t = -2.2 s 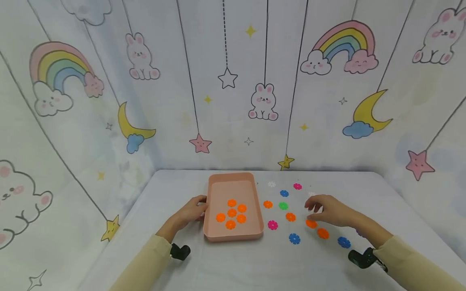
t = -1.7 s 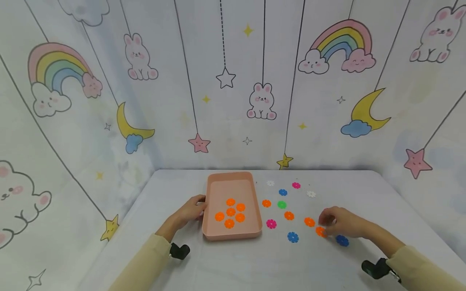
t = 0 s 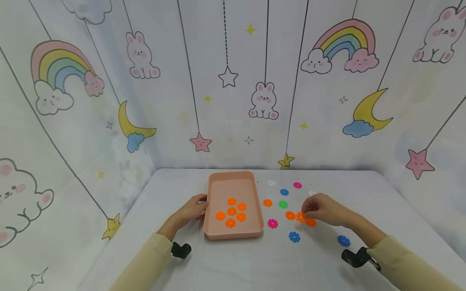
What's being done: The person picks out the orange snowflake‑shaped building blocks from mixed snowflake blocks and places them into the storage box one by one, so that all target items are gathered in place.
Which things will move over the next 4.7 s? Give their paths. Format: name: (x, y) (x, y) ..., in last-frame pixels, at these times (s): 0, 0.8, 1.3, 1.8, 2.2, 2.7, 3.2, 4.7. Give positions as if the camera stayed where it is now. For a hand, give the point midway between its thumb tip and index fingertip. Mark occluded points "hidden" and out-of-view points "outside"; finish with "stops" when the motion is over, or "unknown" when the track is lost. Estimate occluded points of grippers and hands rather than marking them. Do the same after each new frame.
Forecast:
orange snowflake block: (301, 217) (274, 208) (256, 202) (240, 197) (229, 198) (224, 202) (222, 206) (223, 207)
right hand: (304, 216) (279, 207) (260, 202) (244, 197) (232, 198) (228, 202) (227, 203) (257, 196)

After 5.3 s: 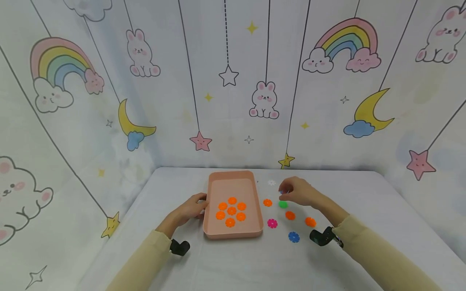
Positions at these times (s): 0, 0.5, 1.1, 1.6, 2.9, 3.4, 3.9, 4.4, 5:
orange snowflake block: (310, 221) (310, 221) (310, 221) (310, 221) (314, 222) (309, 219) (300, 213) (290, 207) (272, 197)
right hand: (281, 196) (297, 201) (312, 214) (314, 223) (320, 223) (315, 220) (306, 214) (294, 207) (277, 197)

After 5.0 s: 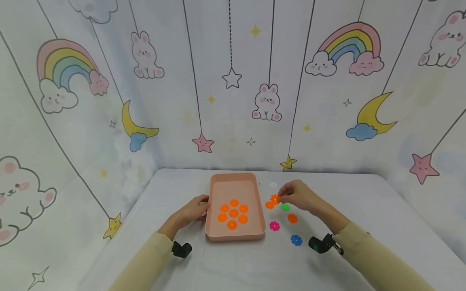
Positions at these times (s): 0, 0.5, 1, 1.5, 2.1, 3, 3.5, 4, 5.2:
orange snowflake block: (275, 199) (254, 193) (244, 193) (242, 195) (243, 198) stops
right hand: (279, 199) (257, 193) (247, 193) (246, 195) (248, 196) (260, 193) (280, 199) (291, 209) (295, 220)

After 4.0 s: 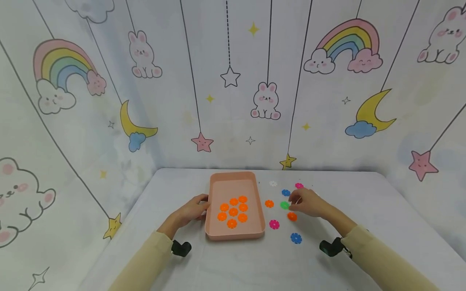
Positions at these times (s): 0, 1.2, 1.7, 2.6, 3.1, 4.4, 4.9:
orange snowflake block: (292, 217) (291, 217) (292, 216) (290, 209) (278, 201) (243, 194) (235, 191)
right hand: (291, 207) (295, 218) (297, 217) (294, 209) (282, 201) (248, 194) (239, 192)

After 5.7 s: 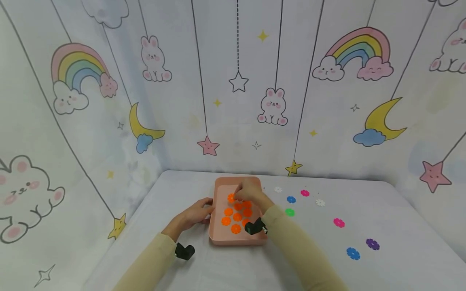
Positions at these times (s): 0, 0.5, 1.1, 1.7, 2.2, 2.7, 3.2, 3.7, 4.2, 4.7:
right hand: (236, 198) (234, 200) (232, 200) (240, 192) (257, 192) (270, 197) (277, 206) (277, 211) stops

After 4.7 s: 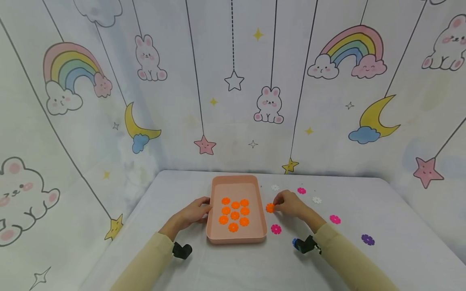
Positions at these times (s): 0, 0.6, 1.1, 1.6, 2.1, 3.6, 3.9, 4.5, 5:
orange snowflake block: (270, 208) (272, 207) (271, 201) (262, 194) (252, 192) (236, 194) stops
right hand: (275, 208) (277, 207) (275, 202) (266, 195) (256, 192) (241, 195) (241, 195) (240, 197) (244, 192)

